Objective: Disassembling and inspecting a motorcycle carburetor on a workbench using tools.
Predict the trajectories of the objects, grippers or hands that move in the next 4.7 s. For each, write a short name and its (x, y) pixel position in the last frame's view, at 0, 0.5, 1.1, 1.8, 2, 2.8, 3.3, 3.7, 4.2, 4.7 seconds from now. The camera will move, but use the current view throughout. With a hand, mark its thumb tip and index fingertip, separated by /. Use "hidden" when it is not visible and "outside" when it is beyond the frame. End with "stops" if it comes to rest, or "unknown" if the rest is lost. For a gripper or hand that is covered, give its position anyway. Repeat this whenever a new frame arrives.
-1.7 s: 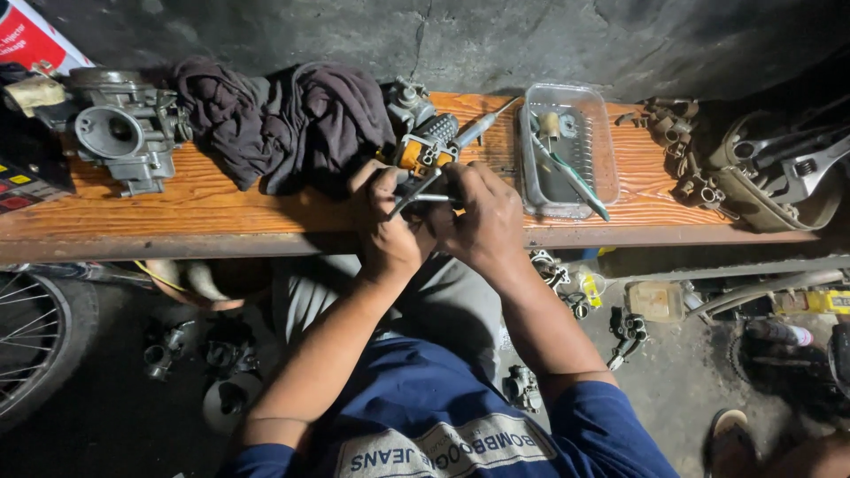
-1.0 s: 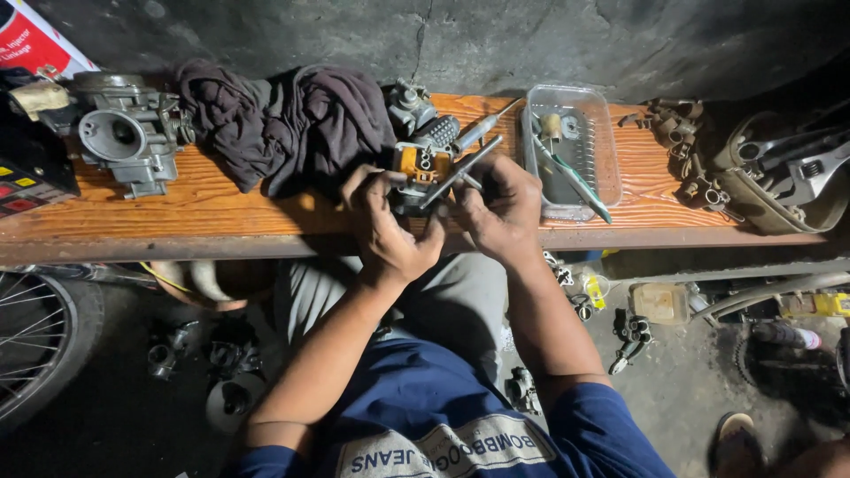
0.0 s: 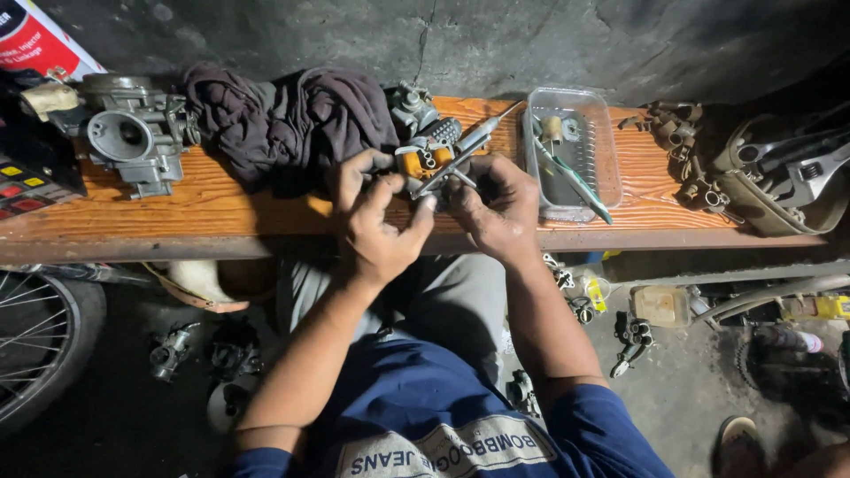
carburetor with orange floats: (424, 173) (423, 167) (425, 164) (427, 166) (429, 164) (427, 159) (438, 168) (428, 158) stops
metal T-handle wrench: (446, 173) (447, 169) (450, 164) (456, 151) (489, 144) (525, 149) (569, 159) (607, 163) (565, 148) (556, 138)
left hand: (429, 197)/(413, 189) (433, 189)/(413, 188) (425, 183)/(413, 179) (476, 181)/(417, 156) (474, 189)/(426, 163) (442, 190)/(407, 133) (454, 192)/(428, 145) (425, 172)/(446, 144) (420, 178)/(452, 158) (426, 179)/(455, 162)
right hand: (458, 181)/(458, 178) (455, 182)/(455, 182) (457, 188)/(453, 183) (462, 175)/(463, 170) (482, 165)/(478, 159) (494, 169)/(498, 162) (527, 167)/(525, 167) (576, 166)/(579, 155) (547, 148)/(554, 143) (537, 144)/(541, 137)

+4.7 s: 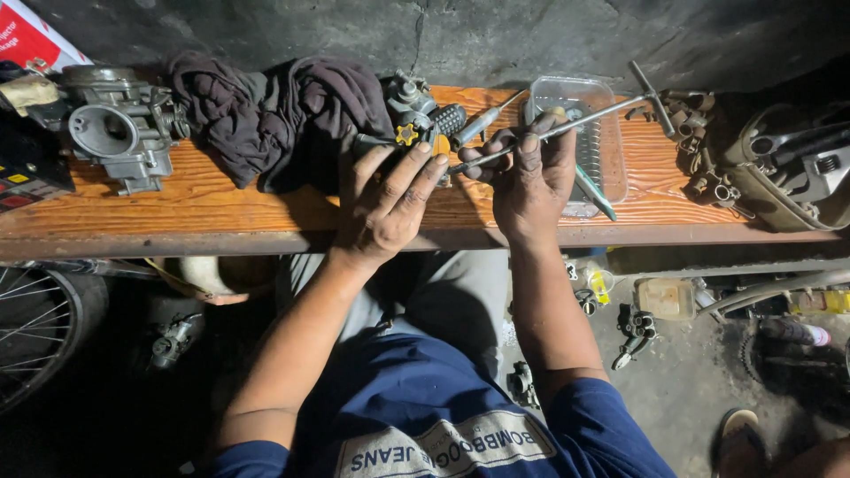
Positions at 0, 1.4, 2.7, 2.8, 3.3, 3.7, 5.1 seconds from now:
carburetor with orange floats: (417, 150) (423, 151) (367, 145) (370, 148) (390, 156) (406, 158) (414, 151)
metal T-handle wrench: (554, 131) (567, 119) (450, 124) (434, 140) (422, 153) (458, 179) (458, 179)
gray-handled pointed tool: (483, 119) (483, 119) (483, 119) (483, 119) (483, 119) (470, 132) (527, 123)
left hand: (423, 174)/(451, 157) (425, 179)/(456, 165) (373, 176)/(377, 145) (377, 178)/(381, 152) (396, 184)/(409, 169) (408, 186)/(437, 168) (420, 188)/(450, 171)
right hand: (536, 137)/(540, 130) (546, 132)/(546, 122) (458, 154)/(456, 134) (447, 164)/(443, 141) (432, 179)/(433, 159) (483, 139)/(475, 112) (508, 145)/(533, 100)

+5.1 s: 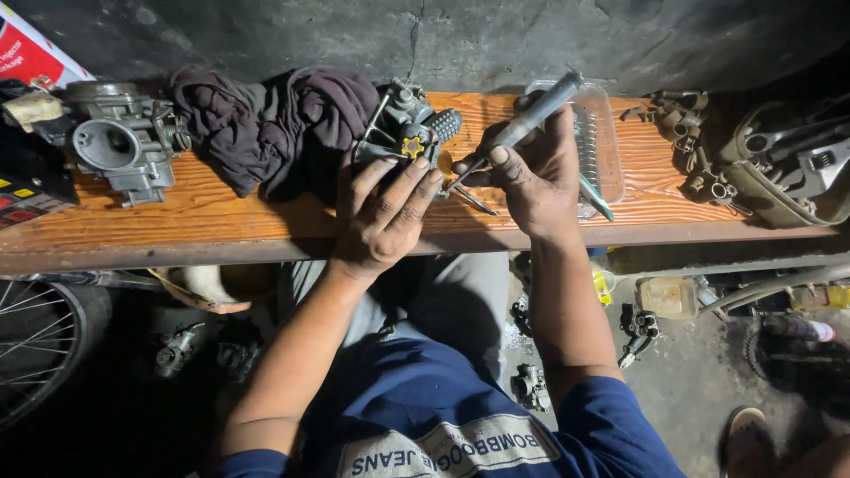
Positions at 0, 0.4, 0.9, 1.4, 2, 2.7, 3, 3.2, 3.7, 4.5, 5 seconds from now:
carburetor with orange floats: (409, 155) (409, 157) (413, 162) (404, 161) (407, 136) (407, 139) (407, 140) (409, 141) stops
gray-handled pointed tool: (519, 126) (516, 127) (514, 124) (532, 125) (510, 173) (485, 181) (486, 180) (487, 181) (489, 186) stops
left hand: (416, 192)/(446, 175) (416, 192)/(445, 176) (424, 189)/(446, 181) (417, 197)/(444, 168) (410, 166)/(433, 125) (413, 168)/(438, 131) (412, 169)/(438, 133) (412, 172)/(440, 134) (433, 175)/(454, 138) (433, 171)/(452, 144) (429, 169)/(446, 137)
right hand: (502, 148)/(526, 103) (498, 145)/(522, 104) (480, 142)/(517, 99) (514, 135)/(549, 101) (498, 164)/(511, 144) (452, 175)/(452, 172) (456, 173)/(454, 174) stops

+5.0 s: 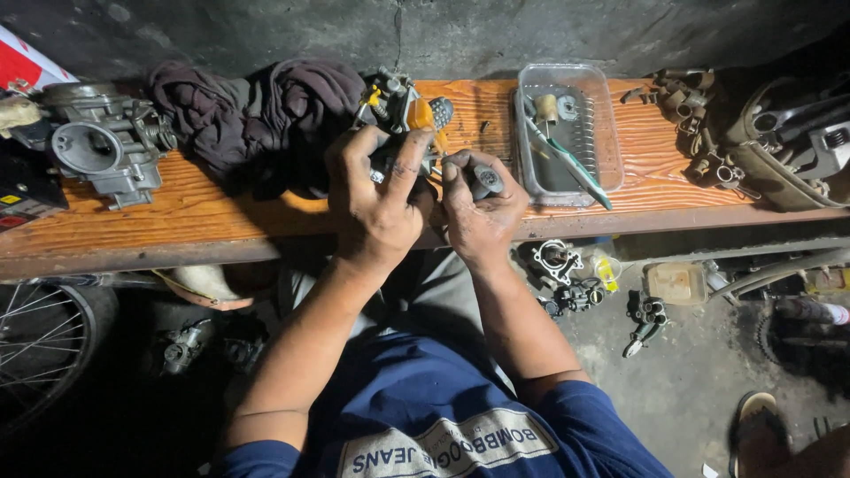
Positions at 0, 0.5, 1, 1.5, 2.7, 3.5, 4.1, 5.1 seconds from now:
carburetor with orange floats: (396, 137) (396, 133) (402, 136) (399, 130) (404, 137) (408, 140) (416, 151) (418, 160)
gray-handled pointed tool: (478, 178) (481, 172) (476, 176) (476, 173) (481, 171) (484, 176) (516, 179) (538, 132)
left hand: (420, 158)/(435, 125) (415, 162)/(427, 126) (420, 155)/(450, 134) (414, 159)/(442, 125) (418, 162)/(447, 125) (428, 176)/(438, 128) (432, 184)/(433, 128) (438, 181)/(453, 178)
right hand: (450, 161)/(453, 163) (456, 163)/(458, 162) (452, 170)/(449, 163) (453, 163)/(449, 158) (458, 161)/(456, 162) (453, 159)/(459, 160) (512, 147)/(510, 137) (591, 98)/(578, 61)

